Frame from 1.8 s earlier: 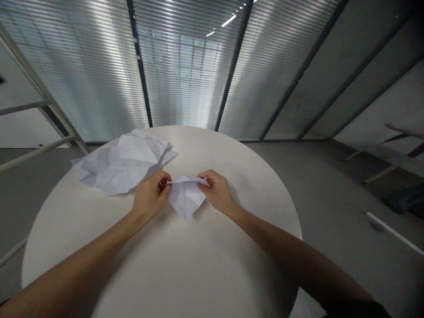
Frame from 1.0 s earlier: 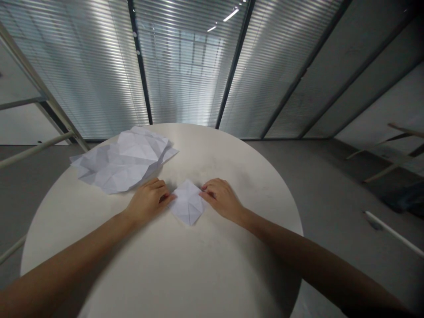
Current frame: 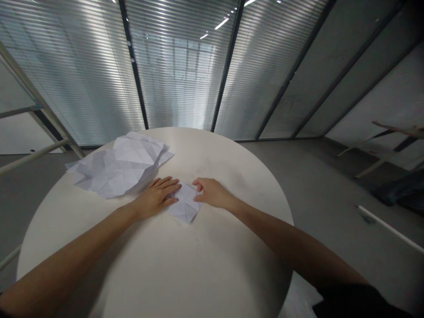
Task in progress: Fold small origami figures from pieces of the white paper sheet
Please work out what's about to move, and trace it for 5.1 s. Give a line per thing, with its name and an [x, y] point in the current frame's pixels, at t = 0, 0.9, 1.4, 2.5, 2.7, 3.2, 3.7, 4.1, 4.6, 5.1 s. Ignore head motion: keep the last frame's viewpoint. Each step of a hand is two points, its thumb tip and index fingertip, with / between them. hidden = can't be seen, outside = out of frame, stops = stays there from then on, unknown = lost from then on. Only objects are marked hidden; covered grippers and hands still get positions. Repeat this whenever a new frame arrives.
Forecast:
left hand: [176, 200]/[182, 186] [171, 205]/[173, 208] [171, 198]/[170, 185] [164, 209]/[162, 210] [171, 212]/[169, 211] [180, 215]/[176, 213] [189, 224]/[180, 204] [167, 197]/[171, 198] [164, 202]/[163, 206] [181, 213]/[166, 210]
right hand: [196, 199]/[194, 186] [202, 197]/[195, 200] [196, 194]/[190, 184] [199, 203]/[194, 202] [193, 209]/[187, 206] [196, 212]/[185, 206] [190, 213]/[186, 201] [192, 201]/[191, 199] [199, 203]/[197, 204] [196, 208]/[197, 207]

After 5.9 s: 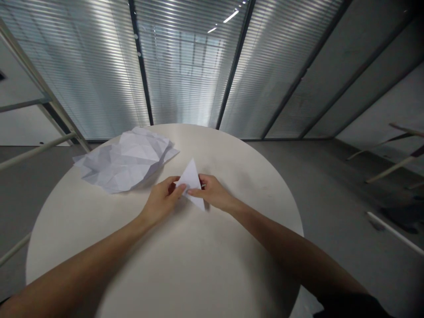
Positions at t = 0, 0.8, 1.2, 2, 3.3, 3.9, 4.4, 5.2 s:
white paper origami boat: [191, 183] [186, 186] [191, 178] [191, 184] [184, 201] [187, 202] [187, 200] [187, 196]
left hand: [185, 186]/[181, 181] [177, 177]/[175, 190] [191, 194]/[182, 180] [186, 199]/[185, 175] [175, 205]/[178, 204] [177, 196]/[184, 192] [180, 193]/[179, 187] [181, 201]/[182, 203]
right hand: [188, 193]/[189, 188] [183, 197]/[188, 197] [191, 186]/[194, 190] [188, 191]/[190, 179] [196, 204]/[192, 203] [193, 196]/[194, 190] [196, 196]/[193, 191] [196, 197]/[194, 197]

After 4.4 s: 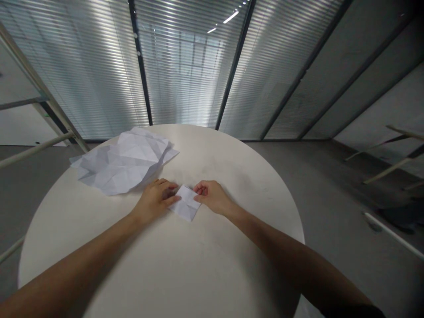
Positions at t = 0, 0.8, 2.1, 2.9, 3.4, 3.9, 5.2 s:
white paper origami boat: [187, 202] [186, 198] [188, 203] [188, 195] [189, 190] [184, 199] [189, 206]
left hand: [179, 196]/[178, 189] [181, 203]/[181, 206] [183, 206]/[180, 195] [182, 192]/[179, 193] [193, 203]/[184, 192] [178, 198]/[182, 195] [182, 198]/[188, 194]
right hand: [195, 198]/[193, 194] [196, 199]/[193, 199] [189, 213]/[189, 195] [187, 191]/[194, 197] [186, 197]/[192, 190] [191, 197]/[189, 193] [193, 201]/[194, 197]

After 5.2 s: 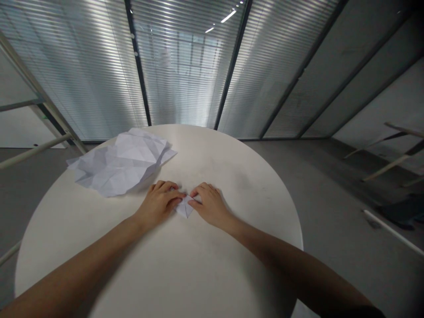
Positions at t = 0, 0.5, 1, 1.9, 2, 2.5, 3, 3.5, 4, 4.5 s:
white paper origami boat: [186, 207] [183, 204] [180, 193] [186, 198] [186, 199] [185, 202] [186, 204] [185, 200] [185, 202] [184, 209]
left hand: [180, 199]/[186, 195] [179, 201]/[179, 195] [180, 194]/[175, 194] [182, 205]/[183, 207] [182, 202]/[182, 204] [181, 199]/[179, 201] [181, 207]/[179, 205] [179, 202]/[178, 204] [179, 200]/[180, 200] [180, 199]/[182, 202]
right hand: [191, 201]/[192, 198] [189, 202]/[190, 201] [186, 196]/[190, 197] [196, 201]/[188, 204] [194, 198]/[188, 199] [191, 196]/[191, 199] [193, 211]/[189, 207] [186, 202]/[186, 202] [187, 199]/[187, 198] [188, 198]/[186, 202]

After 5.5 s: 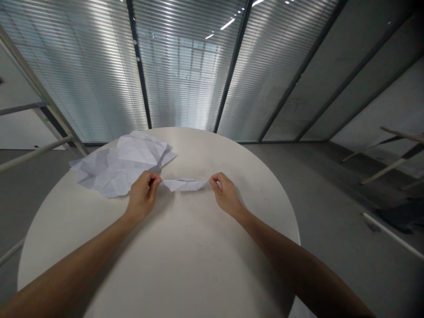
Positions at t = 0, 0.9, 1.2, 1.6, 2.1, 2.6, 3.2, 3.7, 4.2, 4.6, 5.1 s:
white paper origami boat: [185, 185] [218, 173] stops
creased white paper sheet: [131, 159] [131, 159] [131, 159] [131, 159] [131, 158] [149, 200] [173, 227] [170, 231] [165, 235] [175, 232] [185, 223]
left hand: [159, 180]/[158, 183] [164, 186]/[165, 186] [164, 188]/[166, 186] [155, 174]/[147, 164] [130, 174]/[129, 173] [173, 220]/[184, 209] [164, 246]/[176, 211] [129, 260]/[141, 247] [140, 239]/[141, 234] [171, 223]/[176, 192] [172, 226]/[177, 191]
right hand: [212, 180]/[211, 183] [233, 171]/[231, 173] [234, 172]/[233, 174] [233, 172]/[233, 170] [217, 181]/[217, 178] [192, 210]/[185, 191] [203, 226]/[179, 224] [202, 247]/[186, 227] [206, 287]/[180, 232] [211, 264]/[188, 221] [207, 232]/[196, 195]

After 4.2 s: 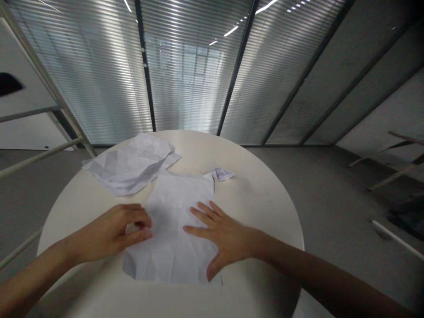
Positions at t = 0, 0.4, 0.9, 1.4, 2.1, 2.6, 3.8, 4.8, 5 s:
creased white paper sheet: [176, 226] [184, 225] [193, 217] [193, 218] [192, 191] [191, 190] [194, 196] [191, 199] [185, 191]
left hand: [151, 232]/[151, 228] [178, 220]/[182, 192] [178, 223]/[183, 190] [153, 227]/[172, 210] [166, 204]/[167, 208] [165, 199]/[167, 171] [173, 207]/[183, 192] [166, 212]/[172, 208] [169, 204]/[169, 197]
right hand: [212, 281]/[187, 228] [216, 259]/[194, 219] [212, 230]/[201, 195] [229, 221]/[216, 207] [220, 195]/[215, 189] [215, 196]/[203, 178] [208, 229]/[201, 195] [208, 211]/[201, 198] [203, 195]/[205, 198]

